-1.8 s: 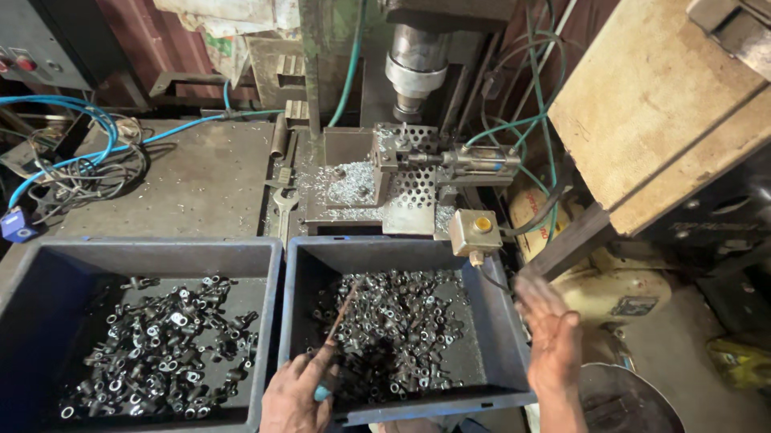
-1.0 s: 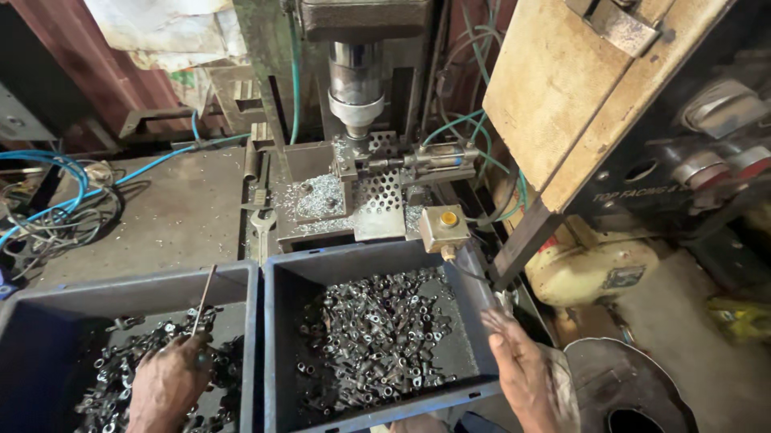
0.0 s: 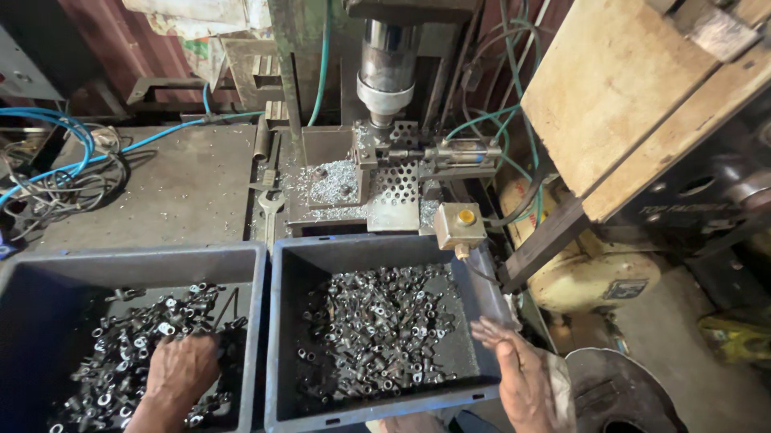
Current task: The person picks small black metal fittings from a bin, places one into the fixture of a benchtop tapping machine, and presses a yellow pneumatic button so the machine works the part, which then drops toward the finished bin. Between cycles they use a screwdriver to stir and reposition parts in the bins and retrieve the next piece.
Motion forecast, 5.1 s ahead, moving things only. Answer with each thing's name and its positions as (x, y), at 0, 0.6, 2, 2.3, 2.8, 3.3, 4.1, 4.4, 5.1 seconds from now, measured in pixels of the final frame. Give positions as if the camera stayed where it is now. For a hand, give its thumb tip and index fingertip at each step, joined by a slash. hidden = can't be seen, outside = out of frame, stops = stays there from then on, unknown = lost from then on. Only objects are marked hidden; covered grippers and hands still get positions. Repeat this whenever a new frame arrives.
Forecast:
blue-handled screwdriver: (220, 318) (165, 316) (330, 337) (302, 269) (380, 167) (294, 261) (337, 354) (337, 353) (330, 354)
small black metal fitting: hidden (190, 337) (485, 322) (479, 326) (480, 326) (478, 321) (393, 160) (384, 154) (384, 154)
left hand: (202, 353)/(201, 363) (194, 340)/(188, 330) (331, 373)/(324, 341) (320, 261)/(311, 251) (355, 159)/(352, 171) (316, 259)/(309, 252) (328, 372)/(329, 357) (327, 374)/(328, 356) (322, 376)/(319, 356)
right hand: (503, 340)/(484, 322) (433, 368)/(430, 348) (478, 338)/(487, 319) (473, 341)/(478, 328) (470, 342)/(475, 330) (479, 331)/(481, 322) (413, 164)/(417, 162) (405, 172)/(405, 165) (460, 233)/(473, 220)

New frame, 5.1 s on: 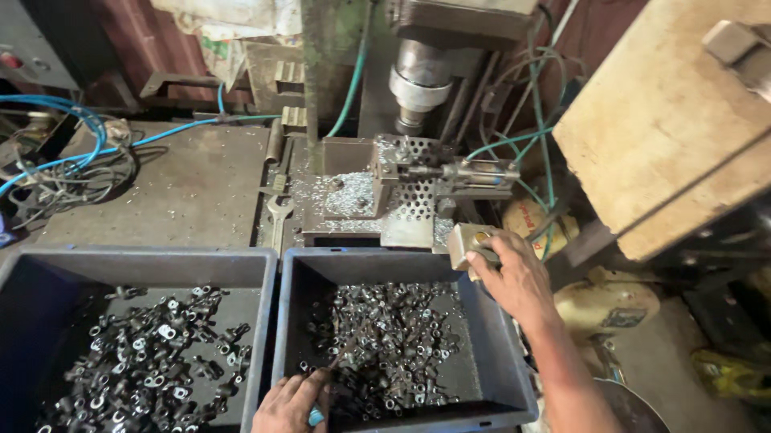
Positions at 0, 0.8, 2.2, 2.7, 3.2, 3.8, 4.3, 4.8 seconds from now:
blue-handled screwdriver: (331, 368) (327, 373) (222, 320) (202, 319) (199, 318) (354, 332) (301, 330) (326, 332)
small black metal fitting: hidden hidden hidden hidden hidden (386, 374) (424, 355) (511, 349)
left hand: (322, 391)/(321, 369) (318, 398)/(318, 369) (198, 362)/(194, 379) (184, 369)/(174, 371) (178, 356)/(177, 349) (366, 382)/(362, 352) (325, 362)/(319, 346) (321, 355)/(309, 338)
right hand: (472, 254)/(485, 241) (497, 403)/(494, 395) (481, 394)/(476, 361) (443, 397)/(449, 369) (427, 395)/(436, 374) (385, 383)/(381, 356) (421, 369)/(417, 352) (503, 364)/(507, 344)

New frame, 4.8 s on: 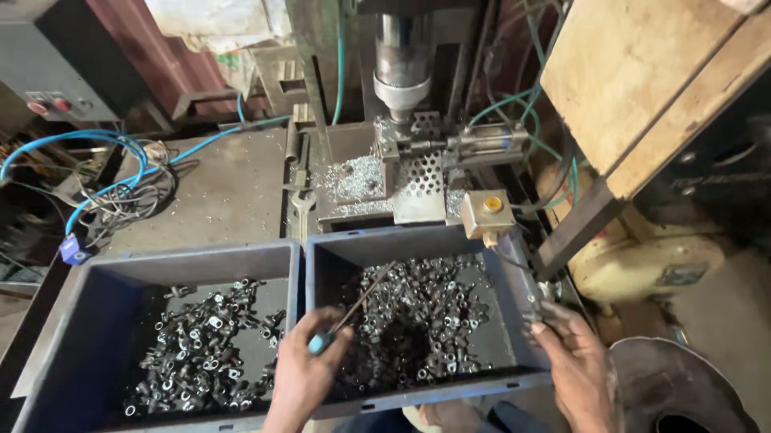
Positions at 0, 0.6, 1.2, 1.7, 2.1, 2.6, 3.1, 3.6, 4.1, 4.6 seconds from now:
blue-handled screwdriver: (352, 310) (397, 159) (319, 222) (365, 368) (373, 370) (374, 368) (359, 351) (261, 290) (266, 314) (262, 313)
small black metal fitting: (535, 312) (525, 320) (525, 317) (424, 182) (417, 151) (406, 145) stops
left hand: (349, 331)/(337, 317) (377, 154)/(377, 160) (344, 226)/(340, 221) (363, 363)/(364, 347) (371, 361)/(369, 347) (372, 367)/(370, 346) (364, 357)/(361, 336) (266, 319)/(267, 309) (255, 349)/(254, 361) (255, 351)/(250, 361)
right hand: (535, 329)/(539, 309) (531, 336)/(531, 325) (533, 331)/(532, 319) (442, 191)/(441, 184) (433, 153)/(437, 152) (500, 209)/(513, 190) (553, 224)/(501, 237) (486, 339)/(491, 319) stops

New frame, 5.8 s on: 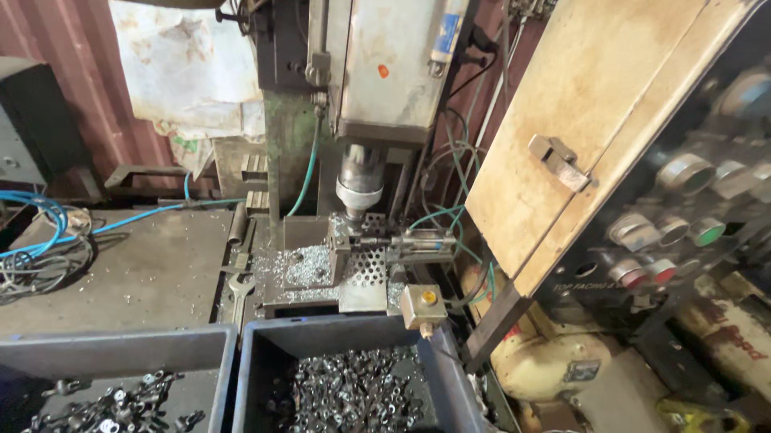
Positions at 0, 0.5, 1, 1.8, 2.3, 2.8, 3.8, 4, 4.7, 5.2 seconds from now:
blue-handled screwdriver: hidden hidden outside (274, 426) (342, 256) (348, 254) outside outside outside outside
small black metal fitting: hidden (460, 412) (459, 402) (442, 400) (443, 400) (442, 402) (371, 297) (361, 270) (356, 244) (356, 244)

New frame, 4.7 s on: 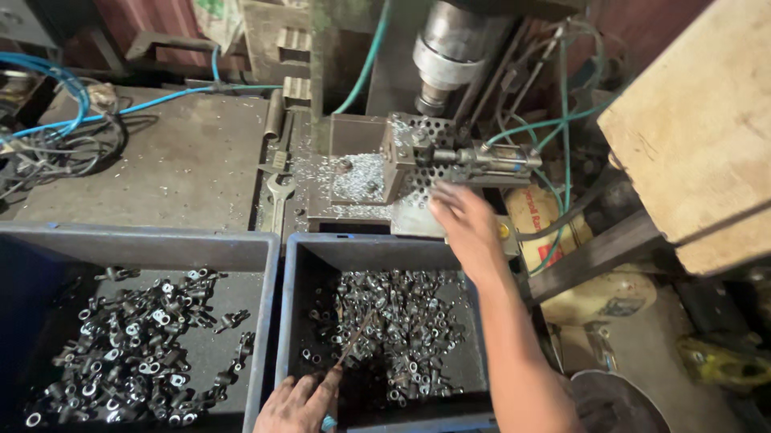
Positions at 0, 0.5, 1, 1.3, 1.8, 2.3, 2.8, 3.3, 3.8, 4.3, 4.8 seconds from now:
blue-handled screwdriver: (343, 358) (335, 353) (310, 341) (227, 291) (228, 318) (224, 306) (231, 302) (231, 301) (189, 283) (381, 335) (392, 350)
small black metal fitting: hidden hidden hidden hidden hidden hidden hidden hidden (207, 336) (409, 413) (425, 422)
left hand: (326, 409)/(337, 363) (324, 417)/(333, 357) (311, 371)/(305, 342) (225, 327)/(228, 306) (210, 349)/(206, 356) (205, 347)/(201, 354) (220, 339)/(214, 343) (212, 341)/(212, 347) (215, 328)/(207, 322) (387, 389)/(387, 375) (400, 400)/(402, 381)
right hand: (437, 205)/(440, 185) (486, 248)/(499, 235) (546, 353)/(467, 324) (455, 369)/(455, 342) (444, 377)/(451, 351) (450, 381)/(455, 356) (480, 368)/(455, 357) (449, 370)/(449, 342) (432, 380)/(437, 352) (406, 399)/(391, 390) (418, 407)/(401, 386)

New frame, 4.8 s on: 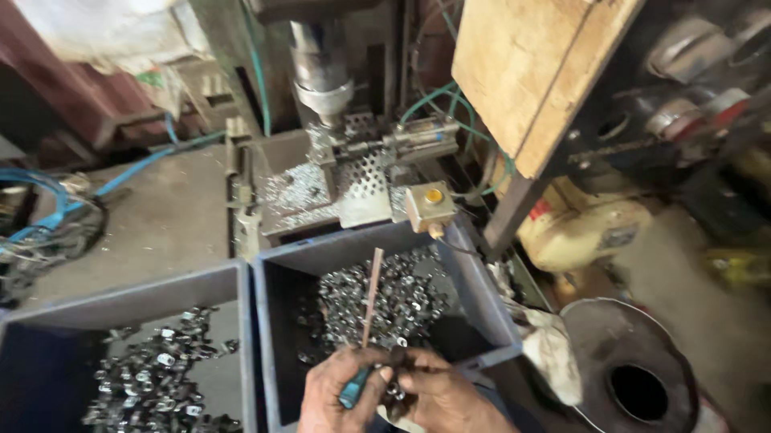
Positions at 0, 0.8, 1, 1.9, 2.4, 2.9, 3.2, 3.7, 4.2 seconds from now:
blue-handled screwdriver: (366, 331) (286, 250) (309, 172) (329, 352) (342, 345) (342, 350) (335, 351) (326, 350) (199, 322)
small black metal fitting: (395, 382) (472, 290) (469, 292) (405, 230) (358, 153) (339, 149) stops
left hand: (384, 373)/(382, 355) (312, 245)/(305, 232) (294, 180)/(300, 173) (320, 385)/(316, 364) (338, 378)/(334, 361) (339, 377)/(334, 362) (334, 386)/(329, 359) (330, 385)/(324, 354) (204, 362)/(201, 347)
right hand: (408, 376)/(390, 362) (476, 302)/(475, 294) (473, 306)/(473, 295) (430, 243)/(424, 232) (373, 153)/(378, 153) (417, 205)/(420, 186) (433, 209)/(445, 193) (454, 266)/(452, 223) (467, 323)/(469, 302)

